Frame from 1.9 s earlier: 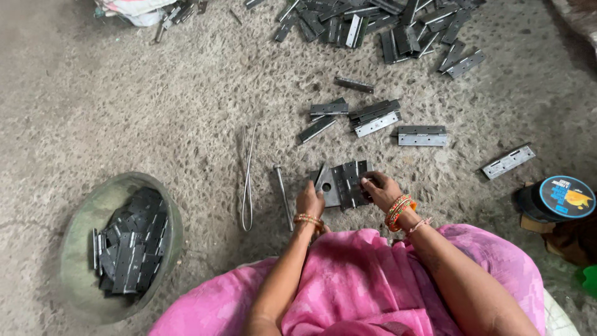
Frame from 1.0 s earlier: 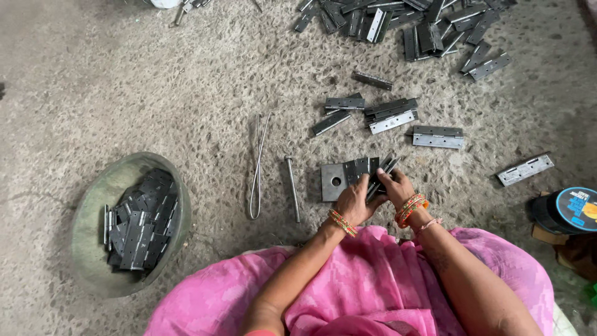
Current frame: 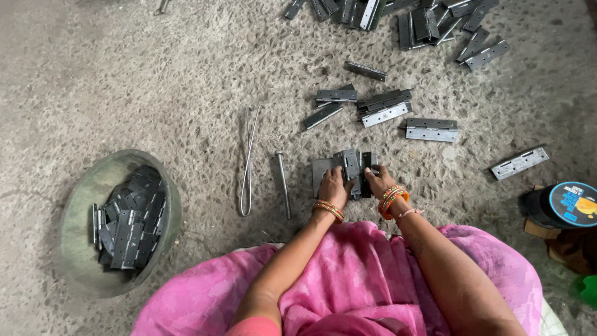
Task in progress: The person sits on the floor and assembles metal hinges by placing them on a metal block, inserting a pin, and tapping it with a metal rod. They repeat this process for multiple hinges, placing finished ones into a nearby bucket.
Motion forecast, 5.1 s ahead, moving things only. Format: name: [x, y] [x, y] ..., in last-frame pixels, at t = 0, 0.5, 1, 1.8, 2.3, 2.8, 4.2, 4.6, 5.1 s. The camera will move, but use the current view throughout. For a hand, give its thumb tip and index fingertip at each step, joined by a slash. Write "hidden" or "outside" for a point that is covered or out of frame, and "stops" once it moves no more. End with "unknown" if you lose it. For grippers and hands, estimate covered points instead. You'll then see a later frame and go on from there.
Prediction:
long metal bolt rod: [284, 185] [284, 185] [284, 185] [284, 185] [280, 175] [280, 180] [346, 160] [337, 151] [332, 153]
stack of dark metal hinges: [356, 175] [389, 170] [370, 204] [315, 191] [307, 196] [308, 194] [302, 192] [301, 194] [298, 195]
left hand: [356, 179]/[340, 165] [366, 175]/[361, 158] [372, 184]/[367, 172] [348, 177]/[346, 156] [291, 186]/[291, 176] [282, 198]/[277, 189] [323, 196]/[321, 182] [326, 183]/[320, 173] [322, 179]/[317, 170]
right hand: [360, 163]/[369, 160] [370, 155]/[380, 165] [367, 182]/[388, 190] [347, 180]/[353, 163] stops

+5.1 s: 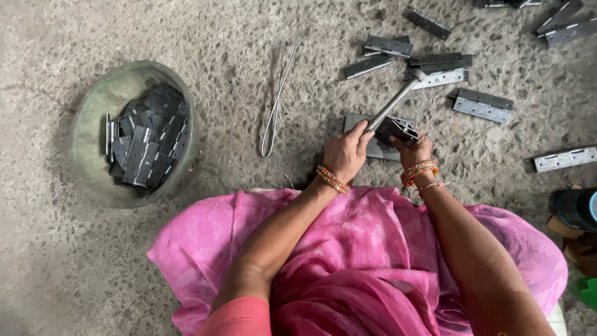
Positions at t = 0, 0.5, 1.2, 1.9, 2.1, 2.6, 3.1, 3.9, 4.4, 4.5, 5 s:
long metal bolt rod: [393, 104] [384, 120] [406, 106] [315, 121] [311, 119] [311, 128] stops
stack of dark metal hinges: [397, 131] [398, 131] [402, 131] [404, 128] [412, 137] [400, 140] [337, 122] hidden hidden hidden hidden
steel butt hinge: [483, 106] [483, 106] [483, 106] [483, 106] [483, 106] [483, 106] [483, 106] [483, 106] [469, 98] [461, 99] [466, 129]
left hand: [372, 131]/[368, 120] [370, 137]/[364, 138] [379, 138]/[377, 126] [318, 128]/[315, 131] [323, 134]/[323, 129] [393, 164]/[392, 158] [338, 126]/[343, 129] [340, 136]/[343, 134] [338, 122]/[340, 122] stops
right hand: [390, 135]/[395, 126] [389, 135]/[393, 126] [393, 135]/[396, 127] [397, 127]/[401, 119] [415, 126]/[419, 129] [403, 143]/[412, 152] [420, 128]/[403, 138] [416, 133]/[416, 128] [438, 113]/[459, 84] [438, 116]/[459, 89] [449, 128]/[467, 117]

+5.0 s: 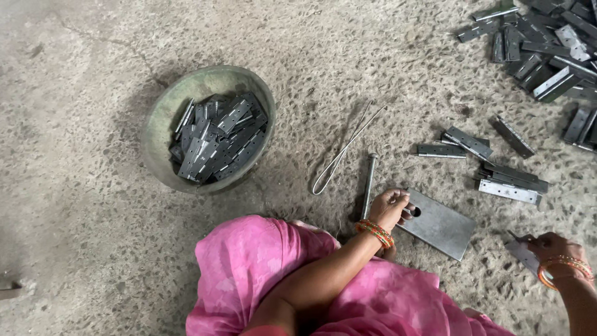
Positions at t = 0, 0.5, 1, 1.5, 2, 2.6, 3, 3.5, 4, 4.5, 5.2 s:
steel butt hinge: [525, 252] [485, 234] [430, 221] stops
steel butt hinge: outside outside outside outside [582, 266] [436, 207] [442, 148] [426, 177] [416, 193] [497, 236] [445, 220]
left hand: [406, 197]/[408, 196] [404, 203]/[406, 201] [404, 203]/[405, 203] [406, 206]/[408, 206] [414, 206]/[414, 204] [419, 217]/[421, 209] [430, 173]/[426, 158] [418, 194]/[416, 184] [414, 210]/[408, 195] [492, 251]/[488, 240] [447, 220]/[436, 210]
right hand: [510, 245]/[532, 243] [483, 219]/[499, 222] [485, 197]/[506, 199] outside [582, 268]/[586, 262] [497, 233]/[480, 224] [517, 241]/[507, 234] [497, 233]/[489, 228] [477, 233]/[473, 226] [502, 230]/[487, 229] [467, 227]/[468, 219]

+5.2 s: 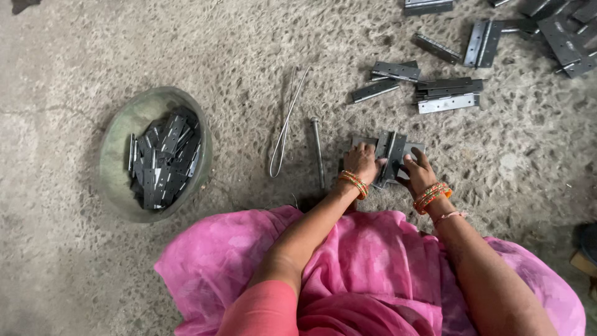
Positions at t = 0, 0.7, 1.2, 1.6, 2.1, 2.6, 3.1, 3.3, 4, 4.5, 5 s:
steel butt hinge: [390, 155] [381, 155] [385, 154] [386, 158] [396, 168] [413, 164] [413, 164] [413, 164] hidden hidden hidden
steel butt hinge: [375, 90] [383, 88] [356, 118] [340, 115] [356, 131] [371, 138] [406, 150] [403, 150] [381, 159] hidden hidden
left hand: [385, 155]/[375, 150] [373, 78]/[371, 72] [362, 111]/[359, 119] [351, 131]/[339, 120] [359, 146]/[354, 131] [369, 158]/[362, 146] [403, 156]/[397, 151] [400, 153]/[405, 146] [381, 160]/[362, 144] [410, 157]/[397, 148] [445, 97]/[454, 80]
right hand: [406, 154]/[409, 146] [402, 155]/[403, 149] [377, 188]/[378, 158] [368, 190]/[380, 157] [375, 181]/[385, 166] [399, 147]/[400, 150] [426, 140]/[422, 134] [425, 140]/[419, 131] [421, 153]/[431, 150] [414, 160]/[427, 159] [412, 159]/[430, 158]

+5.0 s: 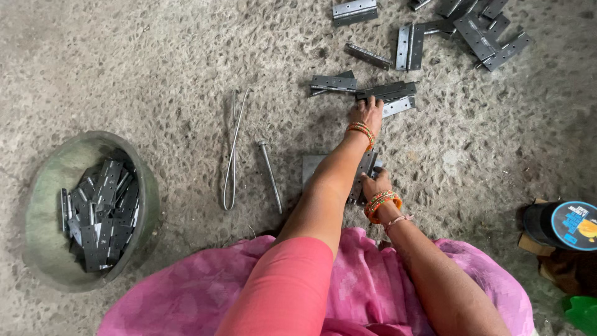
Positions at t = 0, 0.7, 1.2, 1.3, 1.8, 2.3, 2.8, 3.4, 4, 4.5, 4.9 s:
steel butt hinge: [394, 107] [316, 127] [324, 155] [343, 158] [365, 161] [363, 164] [363, 174] [379, 182] hidden hidden hidden
stack of dark metal hinges: [369, 173] [355, 179] [353, 181] [354, 195] [354, 195] [355, 180] [359, 186] [370, 203] [334, 186] [327, 182] [321, 188]
left hand: [378, 109]/[383, 92] [316, 146]/[306, 134] [320, 176]/[316, 167] [333, 179]/[328, 170] [358, 172]/[356, 162] [350, 187]/[349, 171] [355, 180]/[345, 167] [369, 205]/[364, 194] [323, 187]/[323, 166] [279, 190]/[283, 175] [253, 190]/[255, 191]
right hand: [361, 171]/[378, 167] [359, 171]/[375, 164] [365, 162]/[386, 151] [359, 157]/[370, 152] [372, 155]/[373, 154] [372, 166]/[378, 169] [375, 160]/[369, 169] [356, 188]/[369, 186] [320, 189]/[333, 166] [319, 180]/[327, 168] [311, 186]/[321, 171]

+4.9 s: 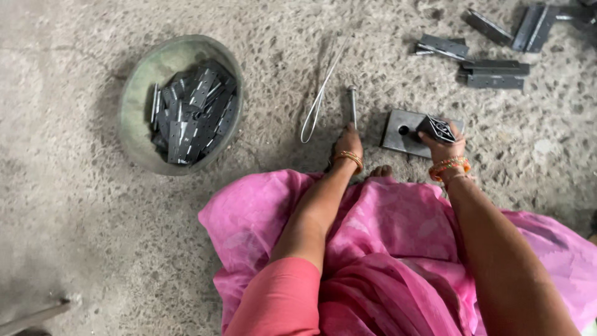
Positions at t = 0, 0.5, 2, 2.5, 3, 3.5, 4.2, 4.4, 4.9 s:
long metal bolt rod: [354, 112] [371, 84] [468, 86] [458, 97] [440, 120] [436, 124] [430, 107] [462, 112] [465, 102]
stack of dark metal hinges: [436, 130] [445, 131] [447, 128] [446, 128] [442, 128] [443, 129] [442, 126] [445, 126] [448, 127]
left hand: [355, 122]/[353, 124] [373, 97]/[368, 111] [439, 125]/[438, 109] [435, 125]/[432, 115] [424, 135]/[419, 130] [418, 141]/[414, 138] [414, 130]/[410, 123] [430, 140]/[428, 128] [430, 132]/[427, 120]

